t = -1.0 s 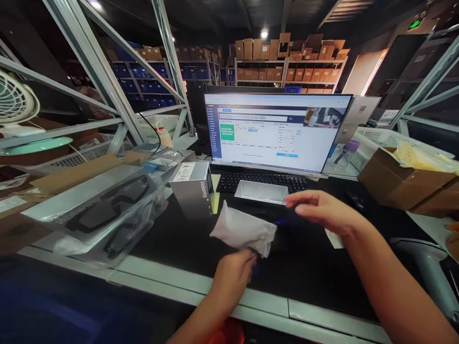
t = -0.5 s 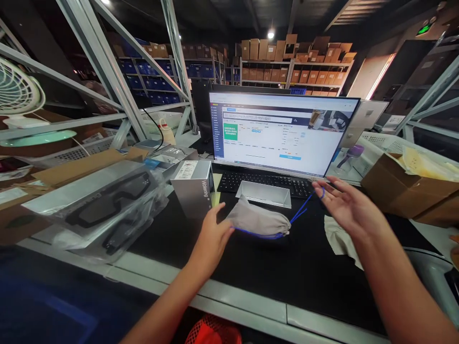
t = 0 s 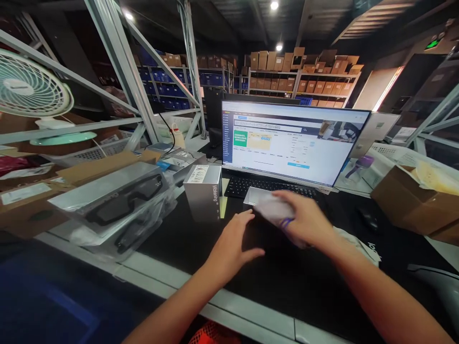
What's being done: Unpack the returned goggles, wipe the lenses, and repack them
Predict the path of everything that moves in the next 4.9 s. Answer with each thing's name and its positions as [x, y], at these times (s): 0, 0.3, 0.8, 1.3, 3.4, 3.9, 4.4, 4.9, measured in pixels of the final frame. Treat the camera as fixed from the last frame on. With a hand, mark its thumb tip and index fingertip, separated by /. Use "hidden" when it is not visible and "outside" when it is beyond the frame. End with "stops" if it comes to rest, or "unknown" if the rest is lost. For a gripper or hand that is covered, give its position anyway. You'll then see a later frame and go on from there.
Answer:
gray pouch with blue drawstring: [277, 212] [285, 228] [253, 269] [256, 260] [260, 256] [267, 237] [268, 237] [267, 228]
black zippered goggle case: [267, 245] [258, 247] [256, 244] [247, 243] [261, 221] [272, 207] [275, 205] [271, 193]
left hand: [257, 246]/[255, 220] [248, 268]/[256, 270] [245, 284]/[257, 280] [250, 289]/[256, 270] [245, 297]/[256, 265] [240, 261]/[250, 256] [243, 246]/[257, 245] [239, 246]/[254, 236]
right hand: [282, 219]/[274, 192] [283, 233]/[286, 205] [264, 265]/[252, 257] [259, 272]/[253, 254] [275, 261]/[256, 242] [284, 232]/[275, 229] [271, 207]/[274, 205] [294, 216]/[287, 222]

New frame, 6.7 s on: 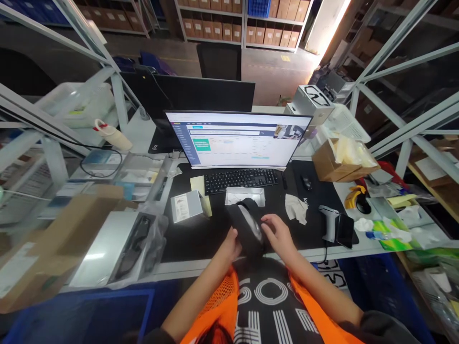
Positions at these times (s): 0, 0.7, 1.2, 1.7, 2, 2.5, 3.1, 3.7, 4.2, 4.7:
black zippered goggle case: [248, 227] [245, 231] [237, 229] [247, 229] [262, 246] [264, 239] [282, 226] [247, 225] [249, 225] [252, 226]
silver inner box tray: [245, 196] [245, 196] [245, 196] [245, 196] [245, 196] [245, 196] [247, 208] [248, 226] [250, 226] [253, 229]
left hand: [237, 227]/[246, 219] [225, 225]/[244, 221] [224, 219]/[230, 211] [244, 229]/[239, 211] [266, 267]/[263, 216] [267, 243]/[259, 209] [242, 219]/[240, 221] [234, 241]/[234, 237] [239, 240]/[236, 229] [248, 242]/[244, 216]
right hand: [263, 226]/[260, 220] [263, 238]/[260, 228] [250, 253]/[264, 261] [264, 220]/[275, 234] [262, 200]/[273, 213] [277, 224]/[267, 212] [302, 217]/[296, 202] [264, 217]/[262, 208] [272, 222]/[265, 217] [264, 221]/[253, 220]

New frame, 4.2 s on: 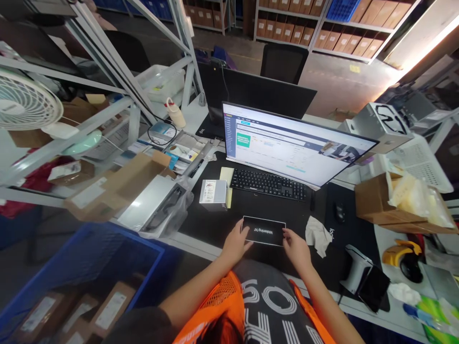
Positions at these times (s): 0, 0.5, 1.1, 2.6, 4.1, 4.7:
gray pouch with blue drawstring: hidden hidden hidden hidden [262, 208] [263, 217]
black zippered goggle case: [263, 231] [266, 235] [269, 233] [267, 231] [270, 214] [265, 222]
silver inner box tray: [263, 233] [266, 237] [268, 234] [265, 235] [282, 227] [282, 227]
left hand: [249, 242]/[250, 230] [257, 248]/[261, 221] [254, 245]/[263, 218] [257, 240]/[261, 217] [256, 200]/[265, 204] [268, 245]/[266, 231]
right hand: [288, 239]/[282, 231] [280, 234]/[268, 229] [283, 238]/[273, 232] [267, 234]/[273, 235] [286, 243]/[283, 247] [268, 231]/[272, 214]

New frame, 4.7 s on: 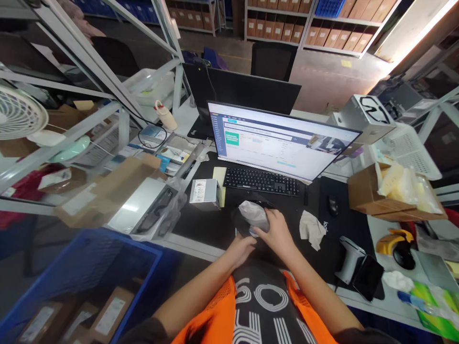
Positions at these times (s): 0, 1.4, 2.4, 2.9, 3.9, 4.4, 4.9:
gray pouch with blue drawstring: [253, 214] [290, 206] [265, 227] [264, 231] [266, 239] [261, 233] [269, 247]
black zippered goggle case: [251, 218] [261, 221] [263, 217] stops
left hand: [258, 241]/[256, 227] [267, 242]/[266, 213] [266, 249]/[267, 225] [259, 243]/[257, 218] [256, 246]/[260, 248] [250, 241]/[257, 221] [260, 254]/[269, 236]
right hand: [258, 227]/[262, 211] [283, 217]/[278, 201] [275, 234]/[267, 220] [284, 232]/[282, 227] [284, 242]/[280, 246] [286, 287]/[276, 285] [283, 247]/[275, 241]

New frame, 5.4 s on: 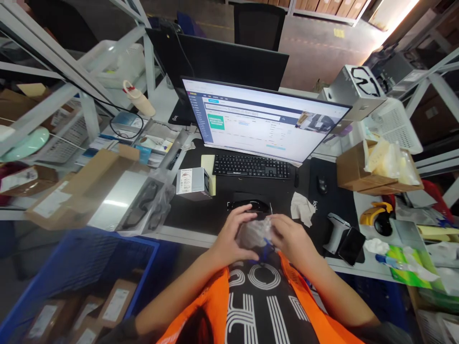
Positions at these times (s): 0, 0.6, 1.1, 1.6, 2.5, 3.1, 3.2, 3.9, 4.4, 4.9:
gray pouch with blue drawstring: [255, 234] [253, 221] [256, 219] [248, 220] [243, 233] [246, 240] [238, 238] [233, 225] [231, 224] [243, 232]
goggles with reflective tinted lenses: hidden [277, 217] [286, 218] [286, 222] [261, 232] [253, 239] [254, 236] [250, 233] [249, 235] [249, 238]
left hand: [255, 253]/[254, 216] [238, 213]/[236, 217] [230, 210]/[227, 220] [231, 210]/[229, 218] [248, 245]/[247, 218] [250, 273]/[245, 218] [243, 261]/[233, 214] [240, 233]/[237, 249] [245, 251]/[241, 268] [237, 243]/[237, 251]
right hand: [273, 227]/[269, 228] [278, 218]/[279, 216] [300, 211]/[301, 213] [308, 216]/[312, 221] [283, 234]/[272, 232] [264, 241]/[257, 241] [267, 235]/[261, 236] [260, 244]/[256, 244] [251, 239]/[248, 243] [253, 242]/[251, 236]

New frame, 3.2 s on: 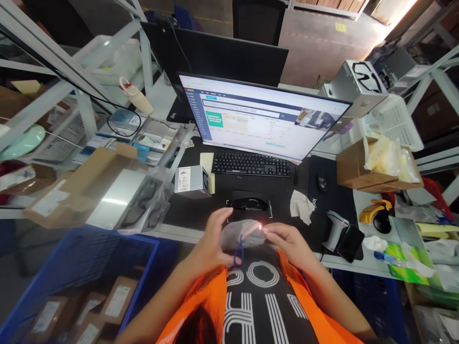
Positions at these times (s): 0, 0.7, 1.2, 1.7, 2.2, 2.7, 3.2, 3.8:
gray pouch with blue drawstring: [237, 236] [232, 224] [229, 223] [241, 230] [246, 236] [251, 236] [252, 245] [262, 257]
left hand: [242, 259]/[232, 212] [239, 231]/[236, 248] [244, 249]/[240, 266] [235, 242]/[236, 249] [237, 241]/[227, 255] [232, 269]/[210, 273] [321, 343]/[293, 315] [257, 252]/[258, 260]
right hand: [266, 234]/[259, 234] [258, 242]/[254, 242] [249, 238]/[247, 241] [251, 241]/[250, 234] [267, 237]/[260, 235] [308, 218]/[305, 216] [248, 221]/[246, 218] [267, 277]/[253, 251]

